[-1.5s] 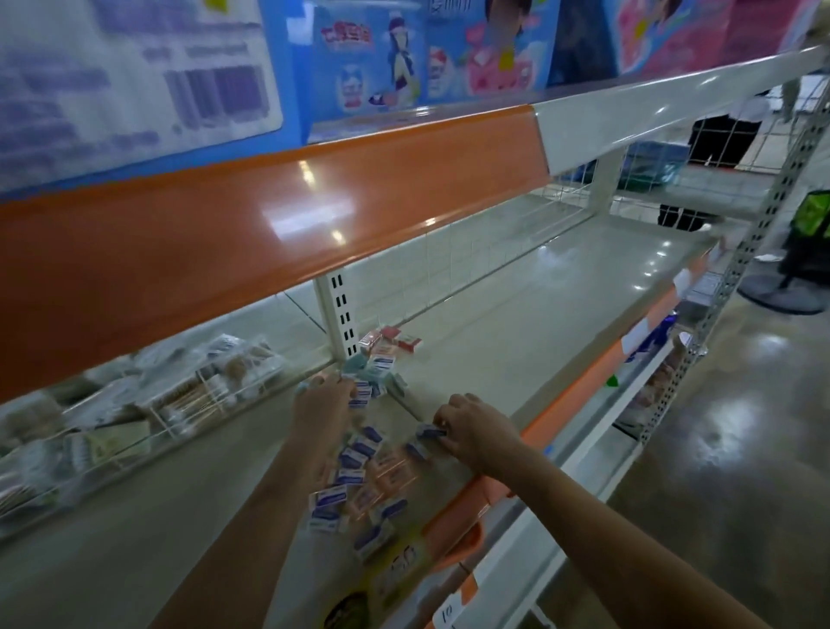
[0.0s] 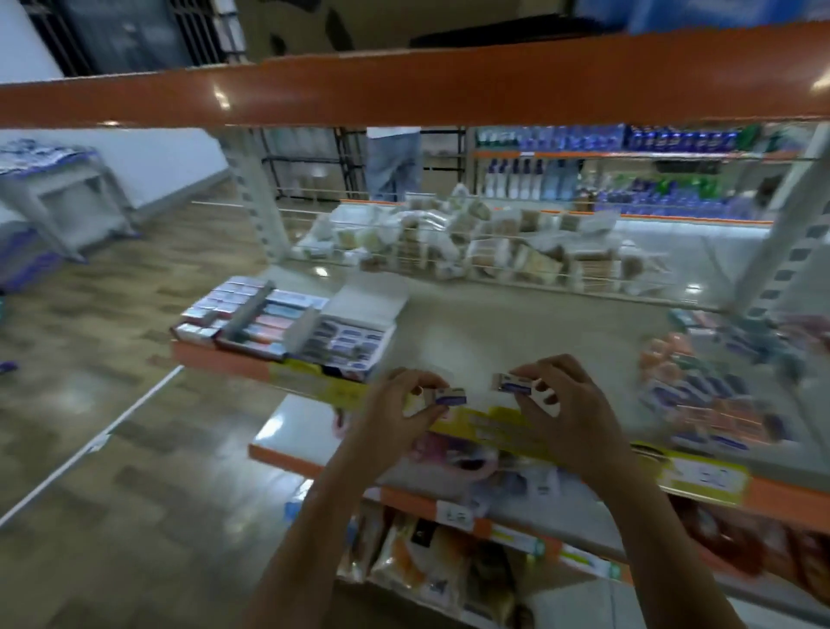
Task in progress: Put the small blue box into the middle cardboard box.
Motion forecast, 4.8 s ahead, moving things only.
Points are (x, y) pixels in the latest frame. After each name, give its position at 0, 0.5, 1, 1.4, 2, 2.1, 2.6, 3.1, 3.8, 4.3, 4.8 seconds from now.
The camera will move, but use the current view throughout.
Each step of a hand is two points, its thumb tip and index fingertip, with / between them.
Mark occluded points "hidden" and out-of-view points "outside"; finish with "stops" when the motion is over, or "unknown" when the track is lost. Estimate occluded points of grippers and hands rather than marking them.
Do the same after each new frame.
small blue and white eraser box: (449, 397) (320, 381) (314, 336) (333, 338) hidden hidden hidden hidden hidden hidden hidden
small blue and white eraser box: (514, 384) (371, 356) (361, 338) (361, 346) (364, 355) (364, 355) hidden hidden hidden hidden hidden
small blue and white eraser box: hidden hidden hidden hidden hidden hidden hidden hidden hidden (747, 350) (726, 344)
left hand: (440, 407)/(442, 384) (315, 391)/(316, 372) (310, 338)/(314, 328) (330, 338)/(337, 322) (365, 352)/(380, 338) (367, 350)/(377, 342) (385, 333)/(390, 335) (582, 397)/(591, 386) (744, 359)/(743, 342) (735, 336)/(743, 331) (712, 346)/(711, 334)
right hand: (518, 396)/(512, 376) (376, 366)/(377, 353) (365, 333)/(364, 327) (368, 339)/(367, 335) (396, 340)/(405, 328) (399, 346)/(406, 336) (420, 350)/(429, 336) (627, 429)/(640, 404) (818, 402)/(828, 387) (811, 356)/(815, 357) (822, 368)/(810, 357)

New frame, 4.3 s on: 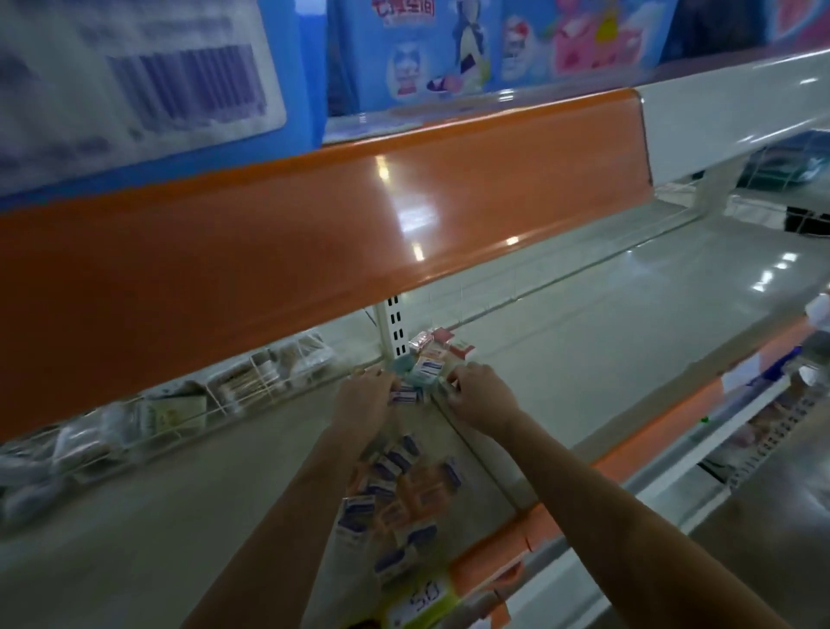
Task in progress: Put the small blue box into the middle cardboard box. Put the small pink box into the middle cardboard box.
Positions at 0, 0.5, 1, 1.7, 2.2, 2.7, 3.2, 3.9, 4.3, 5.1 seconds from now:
small blue and white eraser box: (406, 394) (384, 408) (224, 584) outside outside outside outside outside outside hidden
small blue and white eraser box: hidden (443, 396) (291, 544) outside outside outside hidden hidden hidden hidden
left hand: (391, 389)/(396, 376) (374, 419)/(369, 405) (218, 603)/(208, 583) outside outside outside outside outside outside outside
right hand: (441, 383)/(446, 376) (447, 398)/(438, 390) (304, 553)/(276, 538) outside outside outside outside outside outside outside

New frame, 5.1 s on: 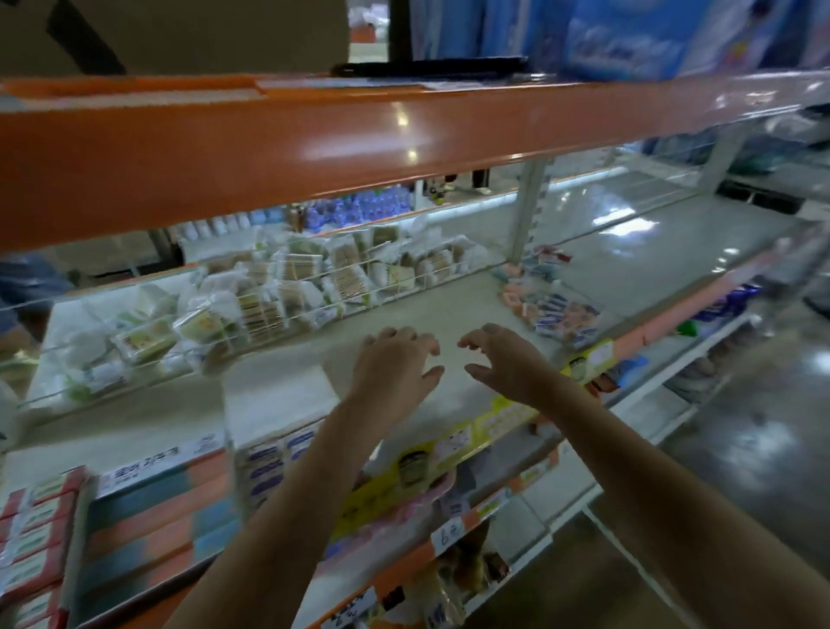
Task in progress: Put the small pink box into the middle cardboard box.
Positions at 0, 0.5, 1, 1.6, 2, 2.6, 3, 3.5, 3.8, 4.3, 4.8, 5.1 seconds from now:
small salmon pink eraser: hidden hidden hidden (566, 307) (568, 335) (381, 499) outside outside outside outside (37, 579) (126, 545)
small salmon pink eraser: hidden hidden hidden (604, 293) (612, 312) (436, 455) (238, 559) (86, 581) (68, 597) (46, 622) (87, 576) hidden
left hand: (444, 361)/(437, 343) (573, 340)/(557, 329) (563, 329)/(556, 315) (563, 302)/(563, 299) (552, 332)/(569, 327) (389, 514)/(383, 479) (190, 628)/(165, 599) (24, 601)/outside (13, 585)/outside (3, 607)/outside (69, 584)/(54, 549) (150, 553)/(157, 503)
right hand: (462, 361)/(458, 337) (611, 339)/(595, 321) (586, 314)/(576, 303) (602, 301)/(593, 298) (598, 321)/(582, 315) (433, 462)/(408, 447) (254, 546)/(222, 528) (95, 580)/(76, 558) (83, 589)/(73, 567) (88, 593)/(101, 572) (143, 520)/(153, 498) (211, 504)/(232, 467)

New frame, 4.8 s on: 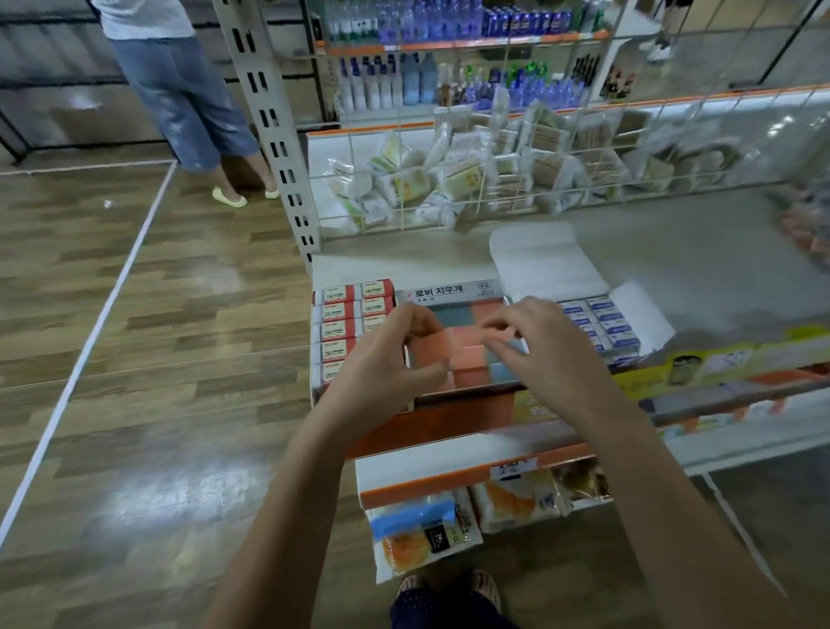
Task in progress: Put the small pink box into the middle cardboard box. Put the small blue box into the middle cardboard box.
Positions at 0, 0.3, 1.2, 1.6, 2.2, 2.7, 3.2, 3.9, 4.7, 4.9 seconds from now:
small salmon pink eraser: (431, 349) (477, 348) (483, 363) (476, 366) (478, 363) (472, 370) hidden hidden hidden hidden
left hand: (449, 361)/(446, 331) (499, 360)/(499, 322) (502, 364)/(504, 349) (496, 365)/(497, 353) (499, 372)/(503, 356) (490, 376)/(497, 364) (482, 371)/(484, 369) (715, 294)/(706, 261) outside outside
right hand: (481, 333)/(478, 319) (518, 339)/(527, 315) (525, 342)/(527, 315) (527, 341)/(527, 319) (525, 342)/(526, 319) (528, 342)/(528, 317) (526, 343)/(526, 318) (720, 298)/(719, 255) outside outside

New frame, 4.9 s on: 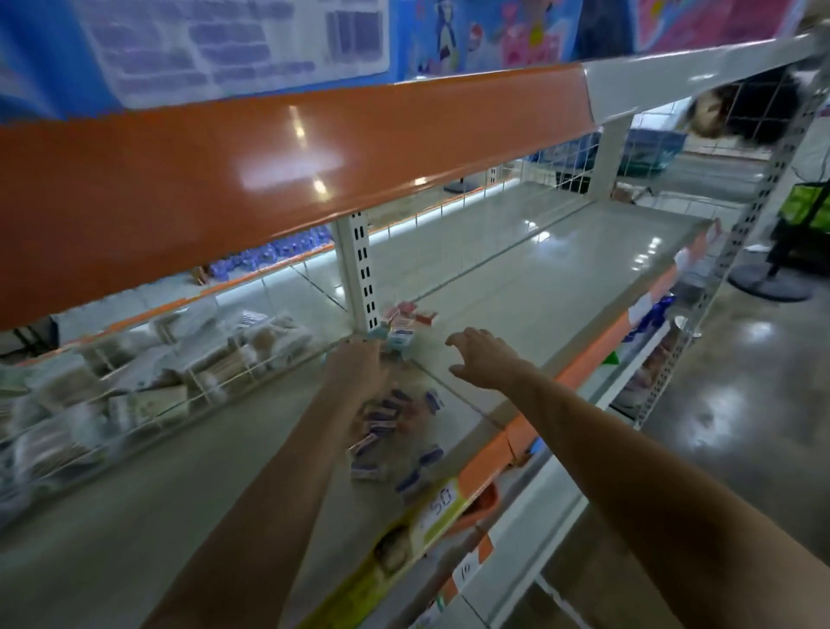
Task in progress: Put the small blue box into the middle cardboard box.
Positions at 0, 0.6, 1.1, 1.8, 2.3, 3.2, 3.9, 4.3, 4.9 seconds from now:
small blue and white eraser box: hidden (379, 356) (373, 378) outside hidden hidden hidden outside hidden
small pink and white eraser box: (423, 318) (422, 313) (409, 327) outside hidden hidden hidden hidden hidden
left hand: (385, 363)/(377, 342) (373, 356)/(363, 348) (366, 385)/(353, 381) outside unknown
right hand: (450, 365)/(448, 336) (420, 321)/(428, 309) (413, 339)/(401, 318) outside unknown

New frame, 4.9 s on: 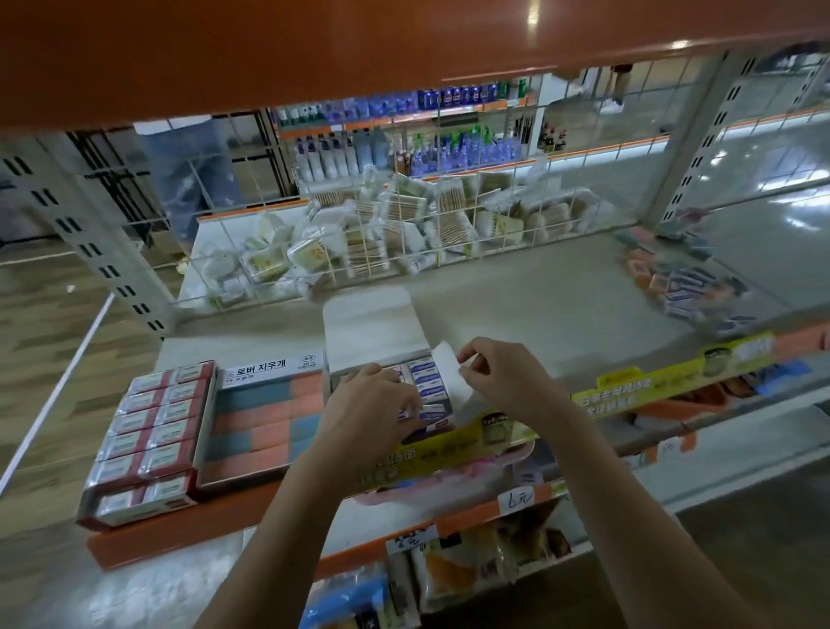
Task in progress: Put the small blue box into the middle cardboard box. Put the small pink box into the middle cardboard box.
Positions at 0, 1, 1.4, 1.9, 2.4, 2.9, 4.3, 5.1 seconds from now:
small salmon pink eraser: hidden hidden hidden hidden hidden hidden (496, 419) (326, 388)
small blue and white eraser box: (745, 284) (745, 284) (745, 284) (745, 284) (745, 284) (748, 285) (531, 393) (408, 410)
left hand: (426, 407)/(426, 400) (429, 400)/(444, 399) (519, 338)/(522, 331) (707, 346)/(699, 328) (716, 288)/(720, 275) (725, 283)/(727, 270) (476, 430)/(498, 404) (316, 397)/(324, 366)
right hand: (462, 365)/(461, 359) (462, 361)/(457, 354) (521, 361)/(517, 359) (761, 342)/(749, 326) (774, 289)/(773, 278) (760, 281)/(757, 278) (548, 402)/(528, 383) (411, 414)/(401, 404)

